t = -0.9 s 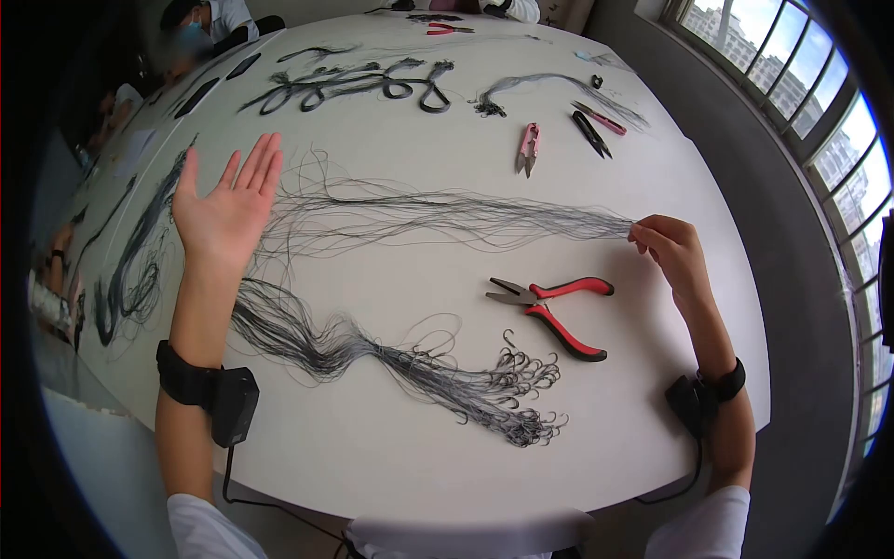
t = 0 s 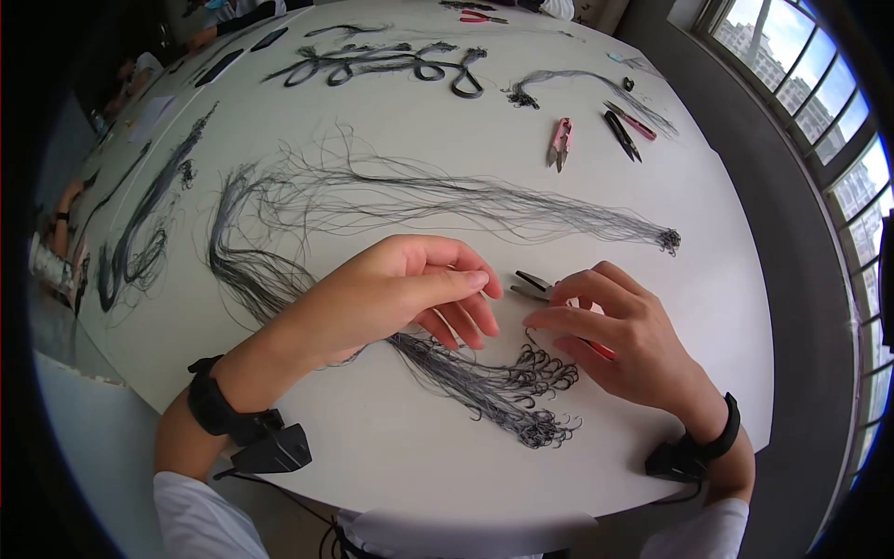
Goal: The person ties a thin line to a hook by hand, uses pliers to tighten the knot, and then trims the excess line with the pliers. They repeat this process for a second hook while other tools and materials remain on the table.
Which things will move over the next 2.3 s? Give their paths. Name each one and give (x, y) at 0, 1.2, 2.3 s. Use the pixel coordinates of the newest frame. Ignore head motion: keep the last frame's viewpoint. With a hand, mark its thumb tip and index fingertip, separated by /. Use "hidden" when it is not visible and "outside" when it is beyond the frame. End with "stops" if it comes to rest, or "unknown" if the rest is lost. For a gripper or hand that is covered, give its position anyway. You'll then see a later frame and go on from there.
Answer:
fishing hook with thin line: (529, 335) (594, 296) (506, 474)
left hand: (482, 270)/(492, 297) (555, 235)/(556, 267) unknown
right hand: (562, 336)/(554, 323) (669, 301)/(666, 285) unknown

